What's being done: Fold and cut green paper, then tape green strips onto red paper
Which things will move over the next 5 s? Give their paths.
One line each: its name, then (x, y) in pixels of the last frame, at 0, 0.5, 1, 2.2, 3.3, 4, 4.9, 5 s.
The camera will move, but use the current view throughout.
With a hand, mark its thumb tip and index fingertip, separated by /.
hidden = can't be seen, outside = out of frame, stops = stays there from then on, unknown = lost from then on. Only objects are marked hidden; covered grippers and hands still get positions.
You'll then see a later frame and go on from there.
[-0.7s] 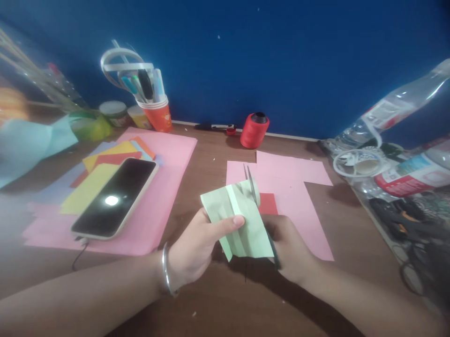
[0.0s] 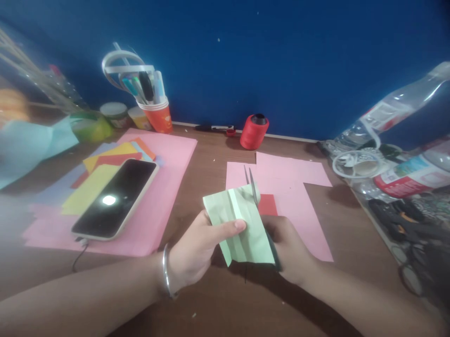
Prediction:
creased light green paper: (239, 225) (239, 225) (240, 225) (242, 228) (235, 225) (242, 243) (238, 260) (239, 261)
black-handled scissors: (259, 209) (259, 209) (259, 209) (259, 209) (258, 208) (253, 212) (248, 219) (248, 220)
left hand: (245, 221)/(250, 205) (245, 222)/(252, 207) (245, 222)/(251, 208) (247, 224)/(254, 215) (239, 215)/(242, 202) (241, 207)/(239, 213) (236, 205)/(234, 215) (237, 206)/(235, 217)
right hand: (242, 245)/(236, 242) (242, 244)/(236, 241) (241, 242)/(235, 241) (243, 243)/(237, 239) (242, 240)/(249, 249) (245, 246)/(245, 258) (237, 250)/(245, 263) (237, 250)/(244, 264)

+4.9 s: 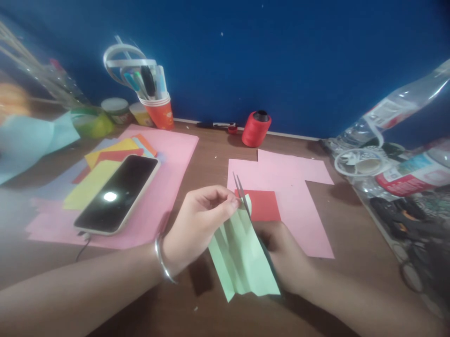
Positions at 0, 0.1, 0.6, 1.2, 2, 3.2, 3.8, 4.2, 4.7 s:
creased light green paper: (241, 255) (242, 255) (246, 263) (244, 260) (244, 258) (240, 252) (242, 215) (236, 206) (239, 211)
black-handled scissors: (250, 215) (250, 216) (252, 218) (251, 217) (250, 215) (279, 202) (297, 197) (283, 177) (275, 190)
left hand: (239, 200)/(237, 211) (240, 201)/(237, 212) (242, 201)/(240, 213) (241, 202)/(239, 214) (240, 200)/(238, 215) (242, 204)/(238, 215) (252, 221)/(251, 214) (248, 212)/(247, 205) (248, 212)/(250, 204)
right hand: (239, 245)/(247, 258) (239, 245)/(246, 259) (240, 250)/(251, 262) (241, 249)/(245, 261) (242, 247)/(247, 262) (253, 231)/(257, 238) (264, 207)/(268, 220) (270, 198)/(278, 186) (279, 190)/(273, 188)

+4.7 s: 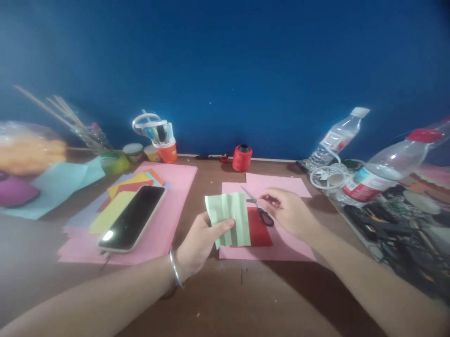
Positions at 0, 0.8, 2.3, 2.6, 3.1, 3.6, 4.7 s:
creased light green paper: (229, 220) (241, 235) (238, 245) (239, 243) (237, 238) (238, 245) (235, 234)
left hand: (235, 220)/(238, 215) (233, 220)/(232, 218) (236, 229)/(239, 233) (232, 227)/(233, 234) (231, 221)/(233, 223) (224, 228)/(228, 231) (229, 222)/(228, 232)
right hand: (260, 203)/(257, 202) (250, 220)/(245, 222) (245, 227)/(243, 234) (255, 223)/(249, 226) (250, 219)/(244, 222) (240, 230)/(237, 235) (262, 209)/(262, 213)

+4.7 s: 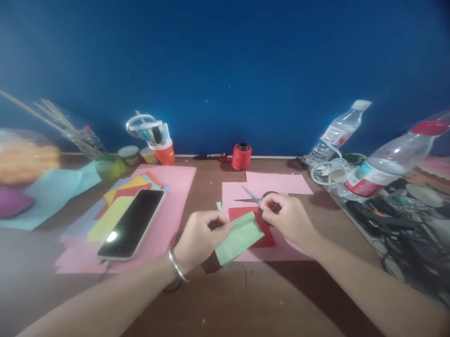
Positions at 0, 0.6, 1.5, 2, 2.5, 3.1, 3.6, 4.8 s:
creased light green paper: (238, 237) (238, 245) (234, 230) (237, 242) (239, 224) (231, 216) (220, 198) (225, 195)
black-handled scissors: (257, 199) (257, 199) (257, 199) (257, 199) (257, 199) (257, 199) (258, 203) (288, 204)
left hand: (231, 225)/(230, 235) (225, 230)/(232, 232) (232, 218)/(235, 221) (236, 222)/(233, 229) (232, 216)/(226, 201) (236, 219)/(241, 212) (233, 205)/(236, 190) (250, 197)/(250, 189)
right hand: (264, 210)/(263, 214) (243, 231)/(242, 239) (245, 223)/(239, 217) (244, 226)/(238, 226) (249, 210)/(247, 209) (245, 217)/(246, 223) (268, 207)/(267, 198) (257, 225)/(254, 225)

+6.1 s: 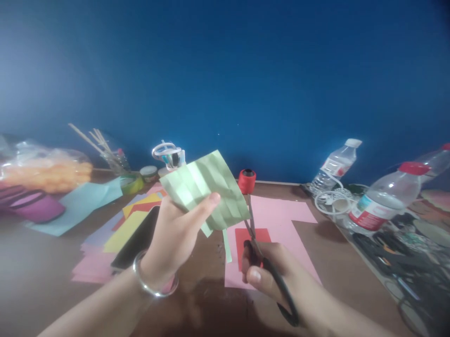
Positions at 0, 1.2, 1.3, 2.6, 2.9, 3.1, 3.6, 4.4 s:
creased light green paper: (205, 192) (212, 198) (213, 198) hidden (213, 198) stops

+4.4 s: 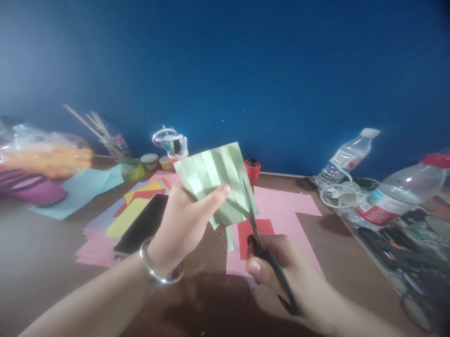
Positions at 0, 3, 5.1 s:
creased light green paper: (217, 183) (222, 191) (226, 195)
left hand: (228, 187)/(236, 186) (235, 192)/(237, 206) (238, 198)/(236, 210)
right hand: (243, 262)/(254, 274) (241, 250)/(263, 271) (239, 247)/(256, 270)

